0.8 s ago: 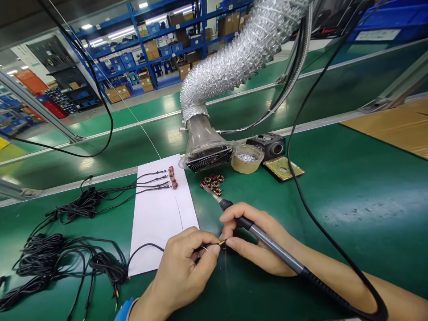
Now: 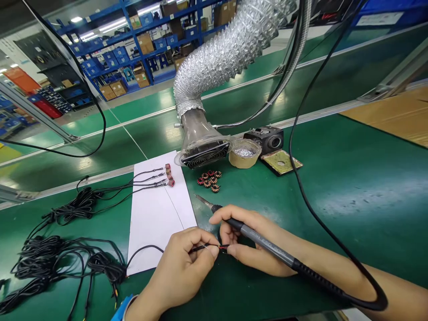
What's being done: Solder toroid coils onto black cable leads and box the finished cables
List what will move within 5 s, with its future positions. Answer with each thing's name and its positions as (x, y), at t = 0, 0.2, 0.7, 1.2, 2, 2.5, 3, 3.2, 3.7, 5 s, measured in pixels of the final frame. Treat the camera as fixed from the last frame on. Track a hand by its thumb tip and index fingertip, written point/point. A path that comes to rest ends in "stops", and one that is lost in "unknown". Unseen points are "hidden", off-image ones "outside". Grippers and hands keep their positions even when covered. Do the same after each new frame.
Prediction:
right hand: (232, 250)/(212, 227) (230, 249)/(211, 226) (235, 253)/(214, 228) (229, 246)/(210, 222) (230, 244)/(212, 213) (232, 243)/(214, 214) (230, 249)/(210, 219) (228, 249)/(211, 217) (227, 250)/(210, 217) (234, 256)/(210, 221)

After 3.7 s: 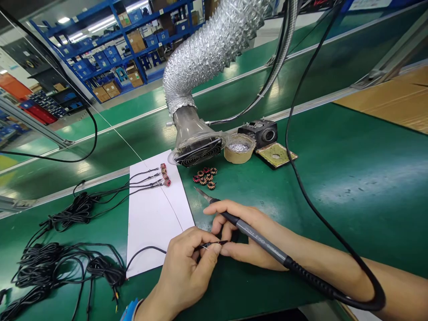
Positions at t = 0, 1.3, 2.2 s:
red toroid coil: hidden (223, 241) (232, 231)
left hand: (216, 244)/(221, 249) (209, 245)/(214, 246) (211, 241)/(215, 238)
right hand: (224, 248)/(205, 216) (230, 254)/(205, 221) (223, 239)/(211, 216)

